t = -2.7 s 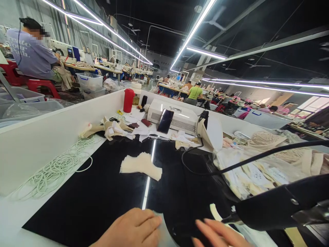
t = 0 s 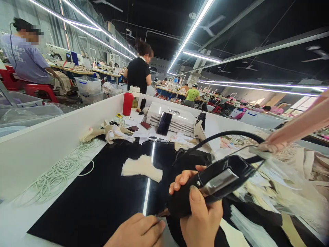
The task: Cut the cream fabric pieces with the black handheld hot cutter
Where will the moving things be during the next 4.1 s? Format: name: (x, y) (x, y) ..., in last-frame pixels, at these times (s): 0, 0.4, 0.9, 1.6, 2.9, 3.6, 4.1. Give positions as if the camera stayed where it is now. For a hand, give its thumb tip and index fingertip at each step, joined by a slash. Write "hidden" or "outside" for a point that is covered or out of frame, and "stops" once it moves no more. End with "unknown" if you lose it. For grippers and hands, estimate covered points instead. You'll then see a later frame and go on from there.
black handheld hot cutter: (212, 185) (247, 199) (306, 245) (293, 246) (292, 246) outside (255, 235)
thin translucent fabric piece: (167, 235) (171, 242) (170, 242) (172, 242) (164, 239) (162, 234) (152, 232)
left hand: (165, 240)/(161, 239) (164, 242)/(166, 241) outside/(166, 243) outside outside outside (129, 240)/(140, 225)
right hand: (191, 181)/(196, 171) (221, 196)/(223, 180) (277, 238)/(263, 208) (255, 241)/(246, 208) (255, 235)/(248, 211) (255, 238)/(248, 212) (212, 226)/(212, 192)

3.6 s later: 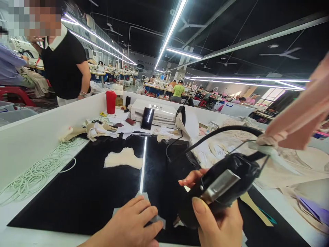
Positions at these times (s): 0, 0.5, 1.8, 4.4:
black handheld hot cutter: (218, 189) (181, 177) (155, 179) (187, 173)
thin translucent fabric piece: (144, 213) (134, 212) (119, 225) (134, 212)
left hand: (162, 243)/(162, 224) (113, 222)/(122, 208) (110, 208)/(118, 207) (127, 231)/(133, 220)
right hand: (194, 189)/(199, 176) (158, 182)/(169, 164) (131, 180)/(143, 166) (170, 171)/(179, 159)

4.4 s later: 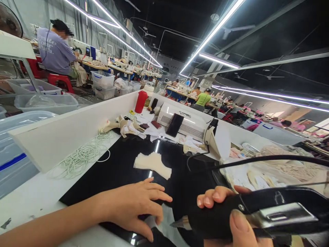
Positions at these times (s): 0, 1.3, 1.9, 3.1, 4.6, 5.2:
black handheld hot cutter: (260, 214) (247, 201) (234, 187) (244, 209) hidden (257, 217)
thin translucent fabric piece: (162, 223) (159, 214) (159, 212) (159, 217) (165, 209) (164, 220)
left hand: (153, 240)/(161, 231) outside/(170, 213) outside/(171, 214) outside/(172, 215) (154, 215)/(163, 211) (157, 226)/(166, 227)
right hand: (234, 202)/(237, 188) (219, 189)/(228, 183) (215, 177)/(224, 175) (219, 199)/(224, 188) unknown

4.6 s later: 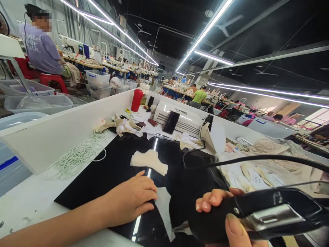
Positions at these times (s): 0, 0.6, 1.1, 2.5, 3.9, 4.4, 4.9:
black handheld hot cutter: hidden (244, 201) (246, 207) (259, 218) (279, 213) (280, 200) outside
thin translucent fabric piece: (162, 204) (161, 214) (162, 216) (165, 218) (167, 220) (162, 216) (155, 216)
left hand: (151, 210)/(160, 206) (154, 221)/(162, 221) (154, 224)/(163, 221) outside/(162, 234) outside/(174, 231) (151, 208)/(157, 207) (152, 205)/(154, 210)

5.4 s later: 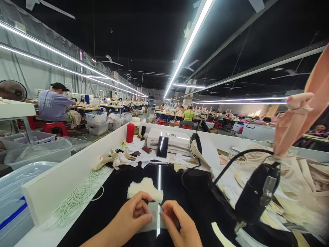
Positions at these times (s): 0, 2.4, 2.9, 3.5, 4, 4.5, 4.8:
thin translucent fabric piece: (153, 216) (151, 206) (154, 206) (157, 207) hidden hidden hidden
stack of cream fabric pieces: (145, 189) (147, 191) (149, 191) stops
left hand: (150, 218)/(151, 204) (138, 198)/(143, 192) (141, 200)/(144, 193) (145, 202)/(146, 195) (145, 201)/(145, 192) (144, 195)/(145, 194) (144, 190)/(144, 195)

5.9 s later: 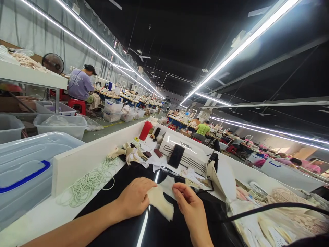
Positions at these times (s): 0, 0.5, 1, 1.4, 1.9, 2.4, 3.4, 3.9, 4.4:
thin translucent fabric piece: (167, 187) (158, 191) (156, 196) hidden hidden hidden hidden hidden hidden
stack of cream fabric pieces: (158, 200) (157, 201) (155, 199) (155, 198) (154, 195) (152, 194) (156, 198) stops
left hand: (146, 197)/(157, 188) (152, 186)/(154, 179) (148, 192)/(149, 194) (150, 211)/(152, 191) (149, 203)/(151, 189) (149, 203)/(152, 189) (148, 202)/(153, 186) (148, 202)/(152, 187) (146, 202)/(153, 190)
right hand: (174, 188)/(172, 189) (164, 189)/(163, 190) (163, 196)/(160, 200) (160, 205)/(163, 190) (161, 208)/(162, 191) (161, 207)/(160, 197) (165, 217)/(166, 198) unknown

